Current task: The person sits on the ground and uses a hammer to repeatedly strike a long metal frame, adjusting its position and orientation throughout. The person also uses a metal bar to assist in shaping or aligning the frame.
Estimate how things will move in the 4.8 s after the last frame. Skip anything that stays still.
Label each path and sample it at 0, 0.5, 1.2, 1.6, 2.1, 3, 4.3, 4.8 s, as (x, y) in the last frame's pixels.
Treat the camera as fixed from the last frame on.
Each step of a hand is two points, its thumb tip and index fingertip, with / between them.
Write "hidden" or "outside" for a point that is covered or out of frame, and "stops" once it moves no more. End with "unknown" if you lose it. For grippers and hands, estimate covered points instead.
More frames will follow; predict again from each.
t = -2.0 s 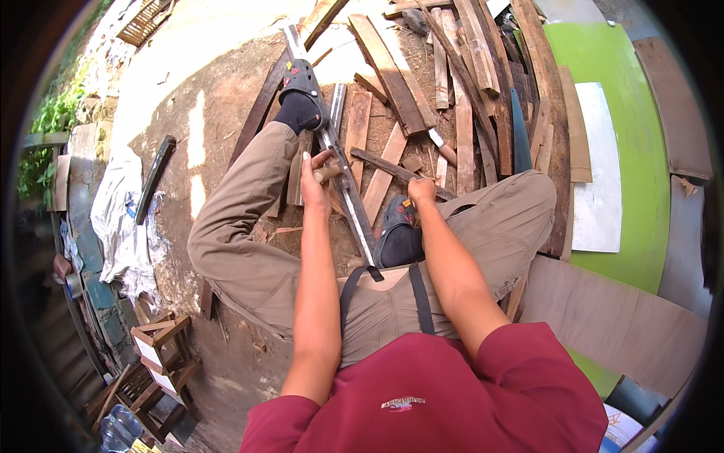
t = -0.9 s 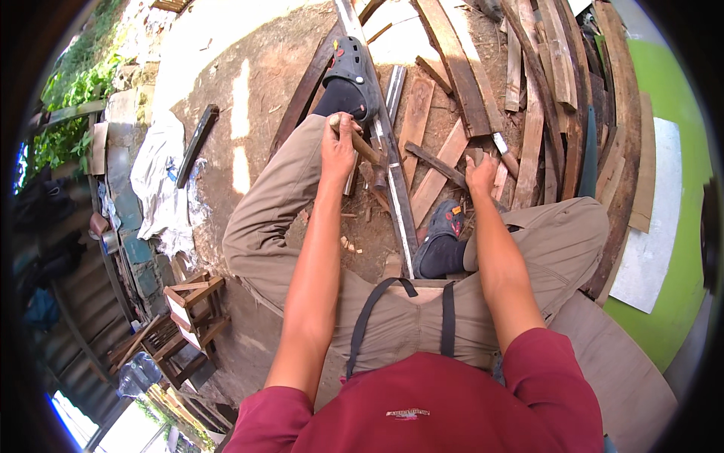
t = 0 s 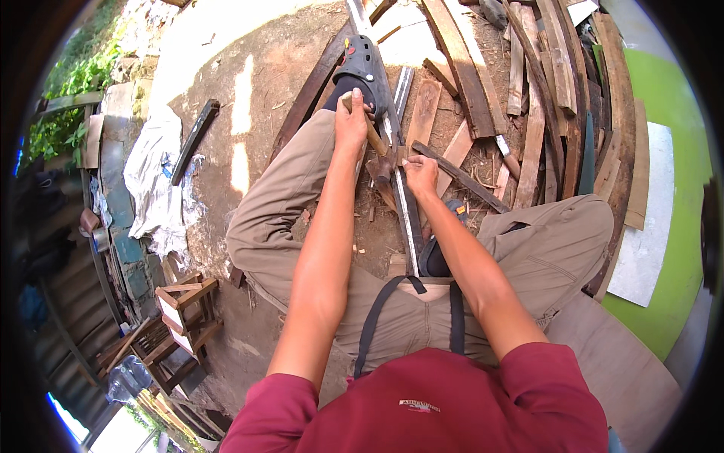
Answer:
claw hammer with wooden handle: (372, 138) (379, 135) (366, 119) hidden hidden (441, 238) (480, 225) (480, 222)
long dark beam with a silvery-white stripe: (394, 142) (394, 142) (394, 142) (394, 142) (394, 142) (390, 138) (398, 124) (398, 126)
left hand: (357, 88)/(362, 96) (383, 130)/(374, 117) (333, 120)/(365, 127) (376, 103)/(406, 106) (386, 139)/(406, 143) (396, 174)/(411, 184) (398, 157)/(389, 156) (423, 182)/(385, 166)
right hand: (403, 159)/(408, 161) (401, 105)/(400, 113) (355, 95)/(366, 118) (364, 110)/(373, 122) (379, 154)/(388, 165) (481, 229)/(479, 252) (497, 199)/(493, 224) (495, 198)/(492, 223)

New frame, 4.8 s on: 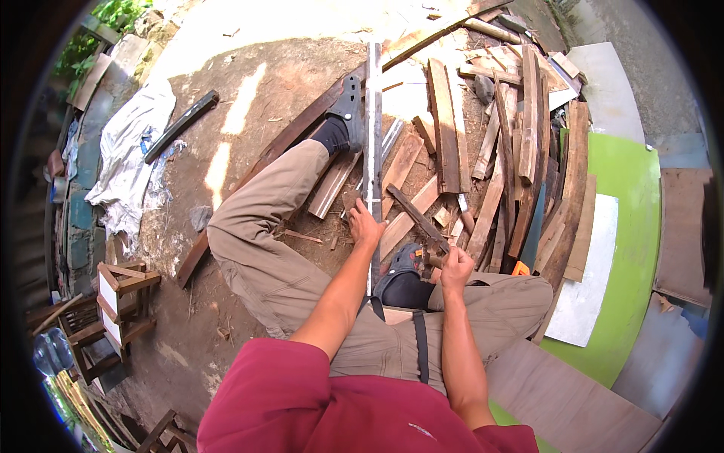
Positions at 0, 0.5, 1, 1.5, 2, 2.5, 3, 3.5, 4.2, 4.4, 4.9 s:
claw hammer with wooden handle: (437, 262) (438, 260) (438, 259) (441, 255) (440, 249) (454, 243) (577, 266) (600, 270) (520, 215) (504, 198) (482, 172)
long dark beam with a silvery-white stripe: (374, 170) (373, 163) (385, 149) (413, 128) (365, 65) hidden outside (377, 111) (392, 135) (382, 143) (405, 111)
left hand: (388, 223)/(356, 202) (384, 181)/(361, 175) (393, 177)/(372, 168) (400, 137)/(383, 140) outside/(362, 17) unknown
right hand: (453, 243)/(447, 263) (460, 246)/(449, 261) (458, 243)/(448, 260) (463, 239)/(452, 251) (466, 232)/(451, 244) (487, 223)/(468, 238) (618, 301)/(598, 312) (638, 290)/(621, 302) (552, 208)/(538, 226) (538, 193)/(526, 211) (521, 169)/(509, 186)

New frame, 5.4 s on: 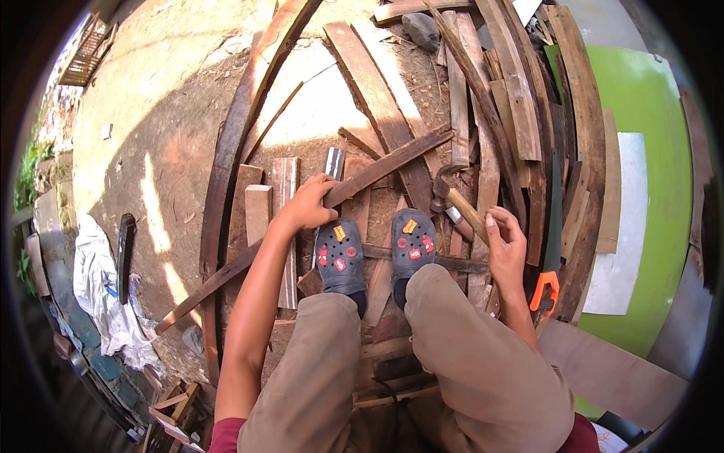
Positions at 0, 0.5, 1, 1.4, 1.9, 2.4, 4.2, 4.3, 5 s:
claw hammer with wooden handle: (467, 212) (464, 230) (496, 173) (480, 187) (477, 183) (504, 183) (484, 191) (484, 189) (491, 176)
long dark beam with a silvery-white stripe: (303, 215) (314, 216) (313, 217) (313, 218) (314, 219) (313, 220) (341, 193) (342, 190) (334, 197)
left hand: (334, 215)/(338, 184) (346, 211)/(338, 190) (344, 210)/(332, 193) (346, 210)/(336, 193) (346, 208)/(336, 192) (346, 212)/(334, 196) (379, 199)/(358, 178) (383, 198)/(362, 175) (384, 192)/(356, 172)
right hand: (493, 216)/(487, 216) (451, 240)/(452, 242) (489, 188)/(497, 177) (469, 195)/(481, 183) (464, 190)/(476, 182) (486, 188)/(486, 184) (477, 199)/(472, 203) (476, 198)/(469, 203) (486, 180)/(481, 187)

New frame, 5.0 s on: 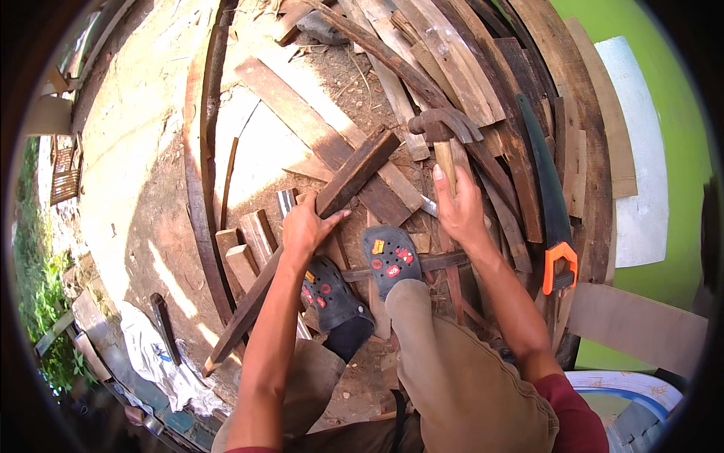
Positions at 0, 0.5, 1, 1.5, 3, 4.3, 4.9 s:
claw hammer with wooden handle: (446, 161) (448, 116) (455, 123) (426, 143) (440, 128) (429, 129) (470, 107)
right hand: (437, 170)/(440, 175) (438, 129)/(437, 144) (442, 135)/(441, 141) (424, 155)/(435, 161) (434, 137)/(442, 151) (424, 139)/(431, 146) (445, 123)/(445, 129)

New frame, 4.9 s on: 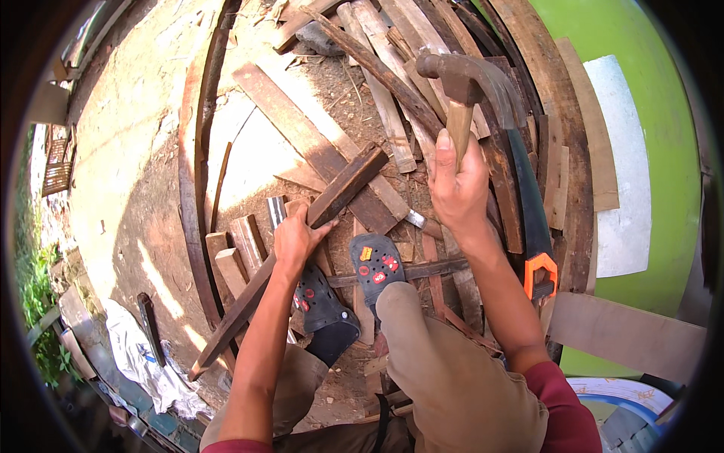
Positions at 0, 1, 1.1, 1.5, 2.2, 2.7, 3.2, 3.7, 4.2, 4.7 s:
claw hammer with wooden handle: (458, 127) (413, 170) (432, 179) (442, 213) (439, 205) (430, 187) (429, 193) (423, 212) (417, 213) (424, 208)
long dark beam with a silvery-white stripe: (288, 245) (288, 243) (287, 242) (286, 235) (296, 243) (289, 238) (289, 240) (271, 258) (270, 256) (283, 238)
left hand: (334, 224)/(307, 210) (337, 222)/(309, 212) (337, 222)/(309, 206) (329, 217)/(306, 194) (327, 221)/(314, 219) (323, 202)/(305, 219) (322, 201)/(304, 219) (293, 226)/(284, 247) (324, 231)/(295, 224) (339, 203)/(306, 204)
right hand: (434, 141)/(434, 146) (410, 182)/(420, 186) (422, 189)/(429, 192) (436, 225)/(433, 238) (432, 215)/(429, 227) (425, 198)/(426, 213) (424, 202)/(425, 213) (419, 223)/(418, 233) (412, 223)/(413, 234) (420, 220)/(419, 233)

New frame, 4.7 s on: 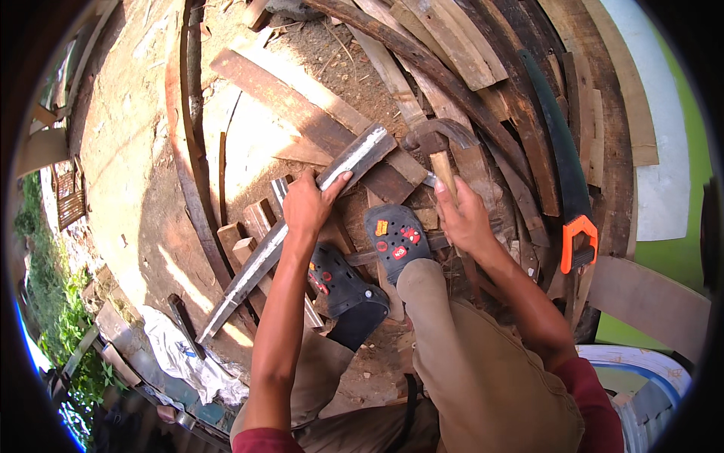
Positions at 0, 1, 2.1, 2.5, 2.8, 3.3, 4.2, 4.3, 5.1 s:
claw hammer with wooden handle: (442, 170) (429, 167) (429, 142) (427, 135) (434, 135) (419, 166) (422, 158) (410, 163) (430, 137)
long dark beam with a silvery-white stripe: (292, 222) (287, 229) (286, 234) (286, 237) (286, 235) (288, 235) (289, 244) stops
left hand: (346, 176)/(312, 181) (337, 190)/(309, 192) (335, 196)/(302, 193) (338, 199)/(304, 196) (337, 202)/(303, 198) (337, 201)/(304, 194) (336, 210)/(302, 198) stops
right hand: (438, 184)/(440, 198) (424, 177)/(429, 192) (426, 153)/(432, 170) (421, 153)/(427, 171) (429, 152)/(431, 170) (417, 180)/(428, 186) (415, 170)/(424, 174) (410, 177)/(424, 181) (413, 157)/(419, 167)

